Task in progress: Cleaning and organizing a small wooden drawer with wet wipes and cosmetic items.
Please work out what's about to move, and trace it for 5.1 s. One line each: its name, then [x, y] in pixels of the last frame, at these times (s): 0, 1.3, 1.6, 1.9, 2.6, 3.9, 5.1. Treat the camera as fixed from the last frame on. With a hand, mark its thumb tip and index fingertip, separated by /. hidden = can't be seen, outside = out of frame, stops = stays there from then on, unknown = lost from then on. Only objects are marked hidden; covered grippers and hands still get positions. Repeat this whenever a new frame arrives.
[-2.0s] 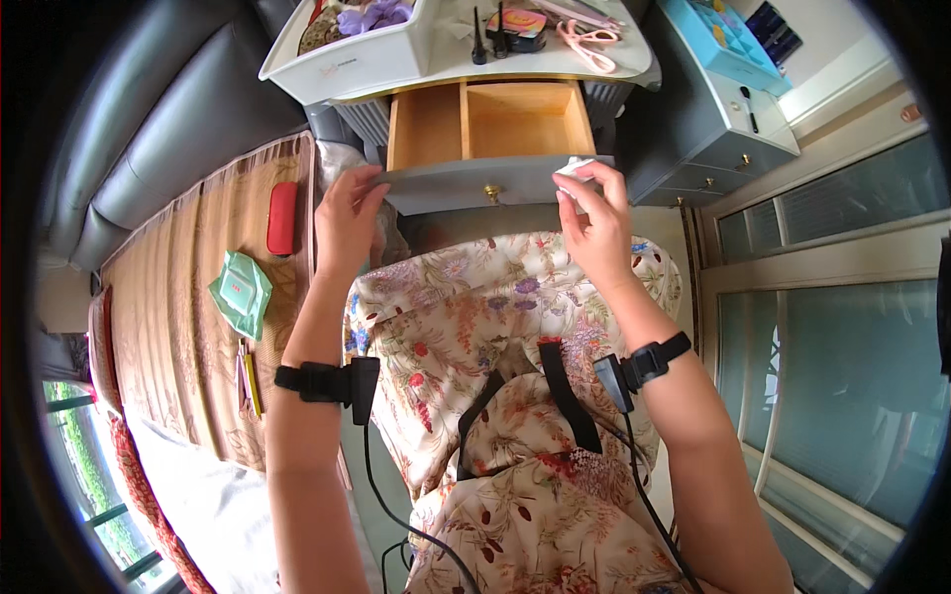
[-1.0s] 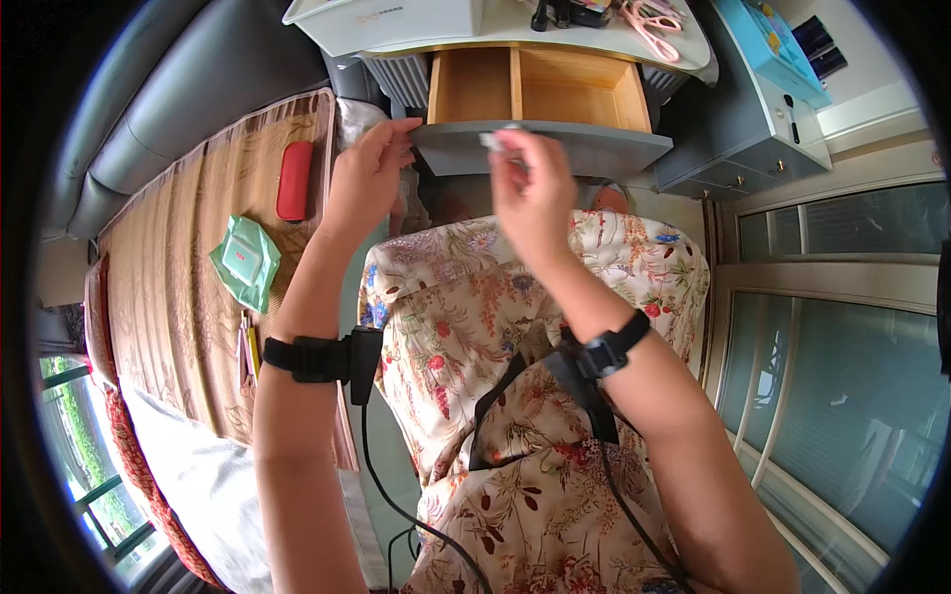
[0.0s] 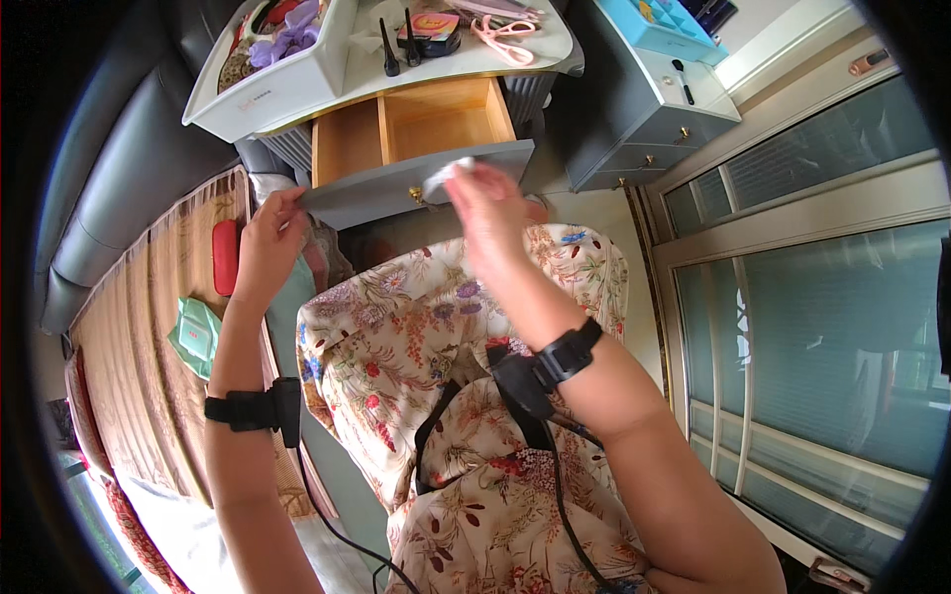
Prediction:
white wet wipe: [447, 174] [319, 209] [492, 164] [503, 198] [413, 176] [371, 36] [375, 38]
left hand: [298, 215]/[301, 192] [297, 222]/[306, 194] [300, 215]/[306, 187] [327, 223]/[327, 181] [406, 228]/[403, 175] [389, 92]/[392, 52] [386, 113]/[389, 68]
right hand: [458, 171]/[472, 168] [340, 204]/[346, 201] [519, 156]/[521, 158] [538, 193]/[536, 187] [455, 189]/[441, 161] [399, 39]/[377, 45] [403, 39]/[387, 35]

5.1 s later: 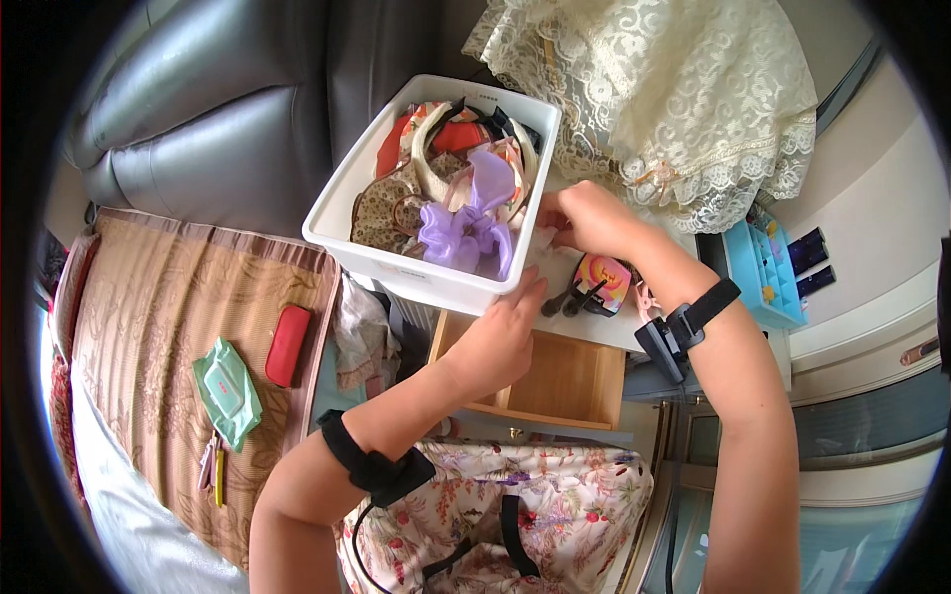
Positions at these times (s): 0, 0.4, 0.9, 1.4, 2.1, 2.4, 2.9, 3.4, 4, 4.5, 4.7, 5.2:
white wet wipe: [550, 249] [567, 230] stops
wooden drawer with grey front: [532, 382] [532, 382] [520, 382] [517, 413] stops
red case: [288, 346] [288, 346] [288, 346] [288, 346] [298, 336] [343, 362] [460, 326] [467, 345] [465, 356] stops
pink eyelash curler: [648, 303] [648, 303] [648, 303] [648, 303] [648, 303] [648, 303] [648, 303] [648, 303] [666, 307] [555, 358] [538, 362] [534, 362]
left hand: [521, 333]/[544, 285] [512, 336]/[538, 296] [465, 430]/[476, 410] [449, 497]/[470, 474] [300, 356]/[282, 341] [327, 386]/[316, 371] [443, 387]/[459, 354] [449, 399]/[478, 359] [460, 465]/[480, 449] [461, 456]/[478, 443] stops
right hand: [564, 243]/[550, 227] [580, 236]/[547, 237] [675, 306]/[656, 290] [587, 502]/[583, 492] [575, 509]/[567, 500] [556, 505]/[547, 498] [540, 511]/[535, 501] [546, 511]/[542, 501] [663, 333]/[667, 330] [564, 375]/[564, 371] [553, 379]/[549, 370] [543, 384]/[546, 365]

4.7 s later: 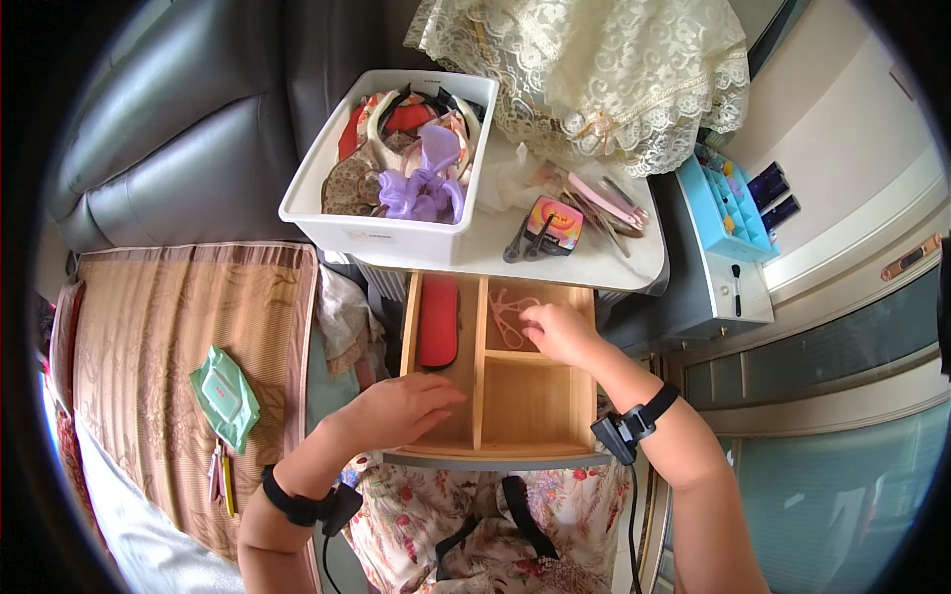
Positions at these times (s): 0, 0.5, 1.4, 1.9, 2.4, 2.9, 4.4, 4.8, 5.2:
pink square cosmetic box: [556, 223] [556, 223] [600, 255] [439, 397] [436, 402] stops
round black blush compact: hidden hidden [553, 232] [553, 232] [553, 232] [557, 229] [441, 403] [440, 418] [440, 418]
left hand: [446, 415]/[460, 398] [449, 413]/[460, 398] [407, 378]/[421, 359] [392, 380]/[406, 362] [388, 387]/[403, 367] [433, 374]/[446, 360] [409, 401]/[423, 381] [424, 403]/[434, 382] [490, 323]/[510, 295]
right hand: [529, 333]/[523, 325] [519, 338]/[520, 321] [591, 295]/[600, 231] [467, 417]/[448, 389] [460, 414]/[454, 398] [562, 256]/[559, 210] [450, 422]/[446, 389] [468, 420]/[449, 391] [552, 311]/[555, 288]

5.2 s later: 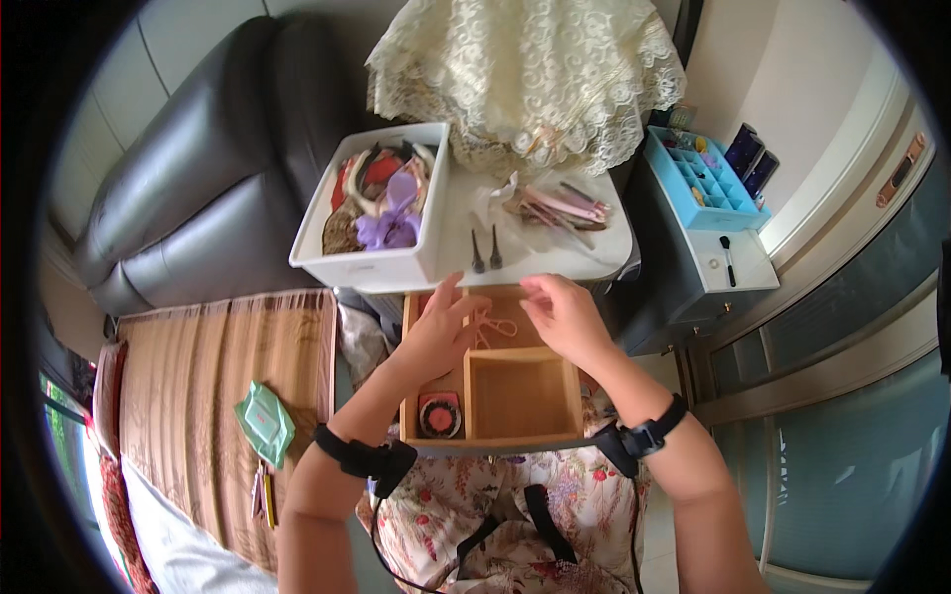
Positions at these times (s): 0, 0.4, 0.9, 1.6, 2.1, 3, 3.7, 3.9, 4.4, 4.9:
black eyeliner bottle: [477, 254] [476, 245] [476, 300] [477, 373] stops
black eyeliner bottle: [495, 252] [496, 241] [500, 313] [488, 368] stops
left hand: [473, 326]/[486, 299] [471, 281]/[480, 275] [479, 334]/[499, 335] [481, 368]/[477, 351] [480, 366]/[480, 354] [481, 360]/[481, 351] [477, 358]/[479, 350] [478, 358]/[480, 349] [448, 362]/[455, 347] [436, 405]/[441, 393]
right hand: [525, 307]/[525, 287] [486, 256]/[493, 228] [498, 301]/[496, 291] [499, 360]/[494, 352] [500, 360]/[497, 351] [499, 361]/[496, 351] [497, 356]/[496, 347] [497, 354]/[496, 345] [524, 364]/[518, 354] [541, 402]/[536, 397]

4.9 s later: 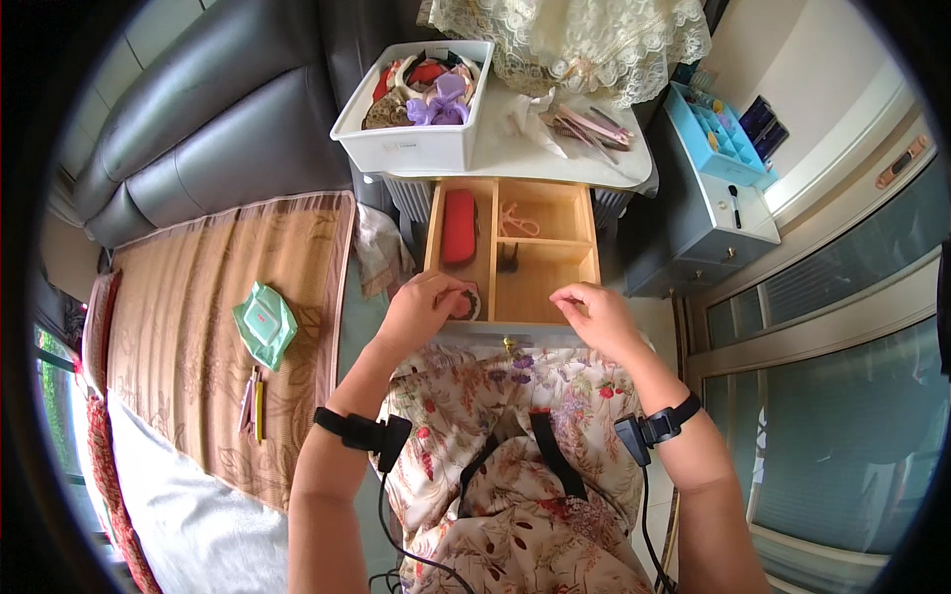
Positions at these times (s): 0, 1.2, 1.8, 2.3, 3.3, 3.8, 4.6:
black eyeliner bottle: [502, 261] [513, 262] [510, 275] [517, 274] [510, 271] hidden hidden
black eyeliner bottle: [513, 261] [545, 260] [545, 271] [546, 274] [541, 221] [561, 218] [568, 219]
left hand: [457, 298]/[462, 287] [505, 235]/[507, 226] [503, 231]/[501, 223] [507, 225]/[503, 229] [519, 227]/[529, 223] [543, 248]/[535, 223] [532, 232]/[548, 218]
right hand: [562, 303]/[556, 298] [564, 231]/[558, 226] [562, 233]/[551, 227] [560, 239]/[548, 230] [560, 188]/[550, 181] [568, 220]/[565, 204] [584, 213]/[573, 199]

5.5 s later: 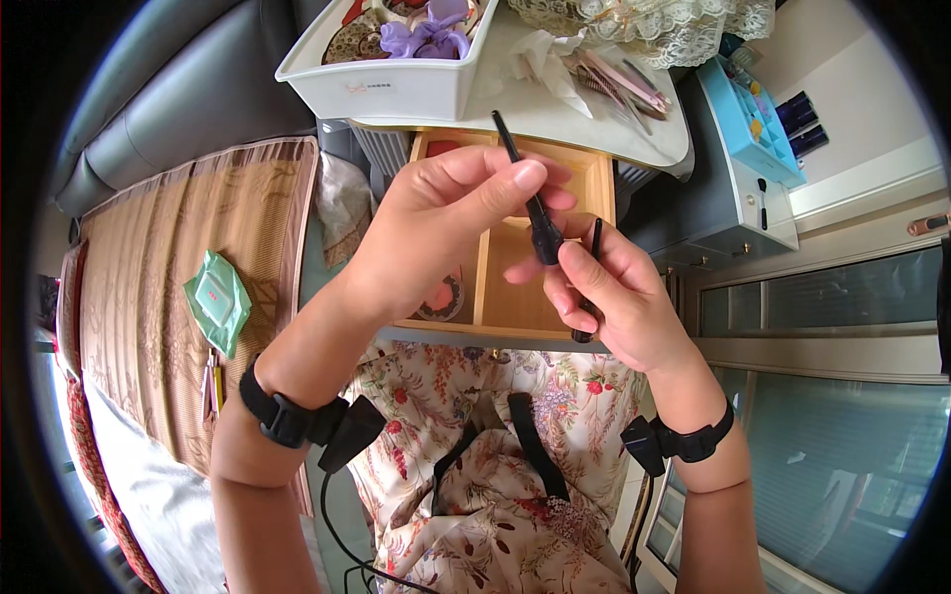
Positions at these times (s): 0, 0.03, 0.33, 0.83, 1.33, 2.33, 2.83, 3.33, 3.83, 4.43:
black eyeliner bottle: [532, 205] [533, 205] [532, 202] [532, 208] [529, 205] [541, 207] [539, 210] [540, 208] [537, 205] [578, 210]
black eyeliner bottle: [590, 285] [591, 285] [591, 283] [597, 289] [597, 289] [601, 287] [598, 286] [598, 283] [608, 286] [668, 283]
left hand: [522, 170]/[553, 176] [523, 173]/[554, 179] [516, 180]/[533, 186] [520, 193]/[528, 194] [537, 202]/[530, 197] [539, 201]/[541, 205] [543, 205]/[528, 204] [530, 204]/[523, 201] [530, 200]/[525, 196] [584, 208]/[578, 205]
right hand: [561, 248]/[533, 221] [564, 247]/[534, 220] [569, 237]/[534, 238] [582, 233]/[532, 241] [574, 246]/[540, 238] [568, 255]/[534, 241] [557, 265]/[547, 241] [567, 247]/[554, 236] [564, 260]/[547, 227] [610, 299]/[575, 225]

